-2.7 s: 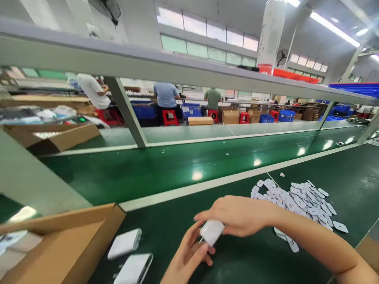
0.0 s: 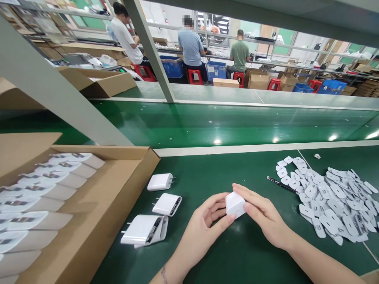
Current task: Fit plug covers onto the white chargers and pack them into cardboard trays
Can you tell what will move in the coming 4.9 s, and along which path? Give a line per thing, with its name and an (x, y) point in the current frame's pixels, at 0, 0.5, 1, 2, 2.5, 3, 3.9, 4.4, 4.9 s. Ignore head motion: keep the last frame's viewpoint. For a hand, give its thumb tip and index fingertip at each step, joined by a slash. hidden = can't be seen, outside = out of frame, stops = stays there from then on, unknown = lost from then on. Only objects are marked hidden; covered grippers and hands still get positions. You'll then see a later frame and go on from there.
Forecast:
white charger: (235, 204) (237, 206) (237, 203) (86, 182) (91, 162) stops
white charger: (160, 182) (160, 182) (160, 182) (160, 182) (160, 182) (164, 181) (230, 199) (231, 203) (227, 208)
white plug cover: hidden hidden hidden hidden hidden (300, 164) (256, 176) (253, 186) (240, 208)
left hand: (234, 215)/(232, 198) (238, 214)/(236, 200) (238, 209)/(236, 197) (83, 198)/(80, 194) (36, 205)/(66, 202) (155, 189)/(173, 179) (222, 215)/(233, 197) (230, 212)/(234, 193) (233, 215)/(231, 198)
right hand: (243, 207)/(231, 192) (253, 190)/(232, 193) (245, 199)/(232, 199) (252, 188)/(243, 184) (266, 183)/(255, 186) (297, 160)/(297, 161) (254, 185)/(246, 169) (254, 192)/(245, 181) (240, 217)/(232, 200)

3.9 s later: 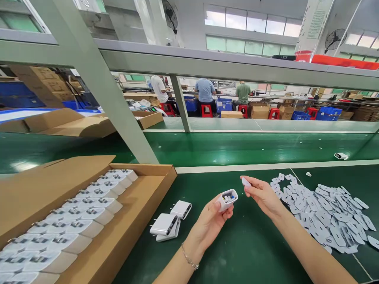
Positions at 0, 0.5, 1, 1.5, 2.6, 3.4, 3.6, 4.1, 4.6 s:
white charger: (227, 200) (229, 206) (227, 213) (229, 216) (234, 207) (236, 211) (238, 210) (237, 212) (237, 213)
white plug cover: (246, 182) (246, 192) (235, 207) (231, 212) (235, 209) (237, 211) stops
left hand: (221, 202)/(229, 196) (227, 206)/(231, 197) (231, 217)/(229, 202) (231, 220)/(233, 205) (229, 209)/(234, 198) (240, 213)/(237, 207) (241, 213)/(238, 206) (243, 217)/(239, 208) (244, 216)/(239, 211)
right hand: (244, 188)/(240, 179) (246, 197)/(240, 189) (235, 214)/(229, 200) (234, 218)/(227, 202) (238, 205)/(232, 195) (239, 200)/(233, 206) (240, 199)/(235, 207) (241, 201)/(229, 200) (240, 203)/(232, 208)

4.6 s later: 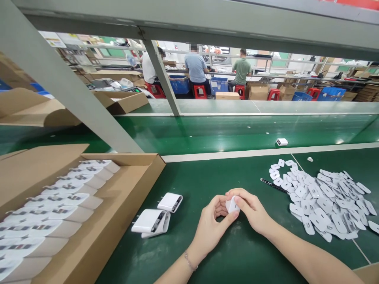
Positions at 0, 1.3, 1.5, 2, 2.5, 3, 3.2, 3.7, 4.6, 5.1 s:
white charger: (232, 205) (229, 201) (230, 200) (232, 202) (232, 204) (234, 204) (231, 204) (197, 193) (192, 198) (214, 206)
white charger: (282, 142) (282, 142) (282, 142) (282, 142) (282, 142) (282, 142) (282, 142) (282, 142) (218, 178) (223, 179)
white plug cover: (234, 206) (232, 203) (232, 202) (234, 203) (233, 206) (236, 204) (234, 204) (206, 193) hidden hidden
left hand: (240, 209)/(235, 203) (236, 208)/(231, 204) (237, 206)/(232, 203) (239, 207)/(234, 203) (238, 210)/(234, 205) (240, 207)/(236, 203) (241, 209)/(238, 202) (203, 188)/(206, 183) (201, 194)/(206, 188) (224, 205)/(220, 198)
right hand: (235, 196)/(226, 201) (234, 197)/(226, 193) (235, 197)/(225, 192) (234, 200)/(225, 193) (236, 196)/(225, 196) (234, 197)/(228, 199) (234, 198)/(230, 202) (201, 179)/(193, 182) (217, 183)/(209, 178) (222, 203)/(223, 195)

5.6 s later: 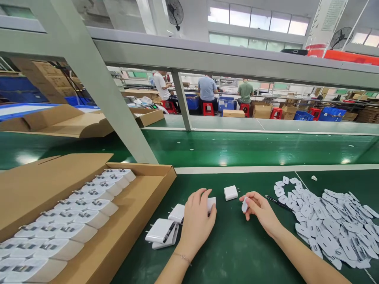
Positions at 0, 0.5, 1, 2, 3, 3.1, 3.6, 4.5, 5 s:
white charger: (231, 192) (226, 198) (227, 207) (229, 216) (233, 216) (235, 216) (232, 215) (237, 211) (235, 215)
white plug cover: (245, 206) (238, 205) (248, 204) (248, 205) (236, 217) (237, 217) (233, 217) (238, 215) (235, 217)
left hand: (214, 204)/(212, 194) (223, 207)/(225, 194) (228, 213)/(219, 193) (235, 222)/(230, 203) (234, 226)/(239, 207) (235, 226)/(239, 205) (231, 215)/(235, 209) (234, 214)/(235, 202) (234, 214)/(237, 207)
right hand: (246, 198)/(244, 202) (242, 198)/(238, 201) (253, 196)/(246, 200) (244, 209)/(243, 201) (235, 224)/(232, 206) (237, 223)/(233, 206) (238, 212)/(232, 201) (242, 210)/(236, 208) (240, 213)/(234, 210)

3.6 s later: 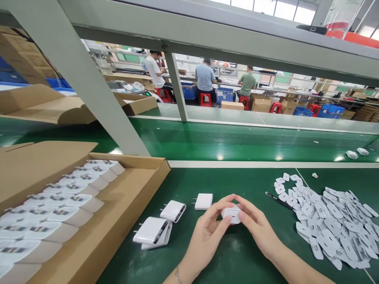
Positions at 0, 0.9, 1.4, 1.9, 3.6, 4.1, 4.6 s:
white charger: (232, 215) (238, 209) (235, 214) (235, 230) hidden hidden hidden
white charger: (352, 155) (352, 155) (352, 155) hidden (320, 142) (306, 131) hidden
white plug cover: (232, 216) (238, 214) (235, 216) (238, 234) hidden hidden hidden
left hand: (231, 215)/(235, 208) (234, 213)/(234, 200) (234, 213)/(237, 205) (232, 222)/(236, 204) unknown
right hand: (239, 211)/(231, 198) (243, 209)/(235, 206) (240, 212)/(233, 208) (243, 232)/(240, 210) (299, 148)/(300, 146) (283, 145)/(278, 148) (295, 196)/(283, 193)

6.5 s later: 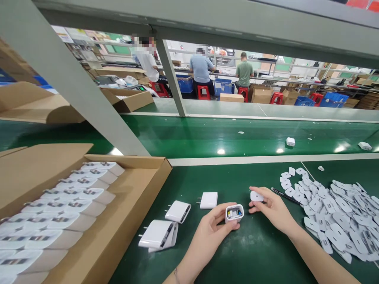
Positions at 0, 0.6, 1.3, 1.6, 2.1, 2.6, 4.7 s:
white charger: (235, 213) (239, 224) (240, 218) (241, 213) (239, 215) (246, 212) hidden
white charger: (290, 142) (290, 142) (290, 142) (290, 142) (290, 142) (290, 142) (275, 214)
white plug cover: (256, 196) (242, 225) (242, 221) (243, 219) (240, 221) (247, 221) hidden
left hand: (238, 220)/(237, 207) (241, 225)/(245, 211) (239, 223)/(245, 210) (241, 220)/(238, 203) (240, 221)/(239, 208) (240, 212)/(243, 203) unknown
right hand: (254, 201)/(248, 189) (242, 235)/(231, 216) (246, 217)/(238, 201) (248, 218)/(238, 207) (247, 218)/(238, 213) (251, 218)/(243, 213) (270, 222)/(255, 199)

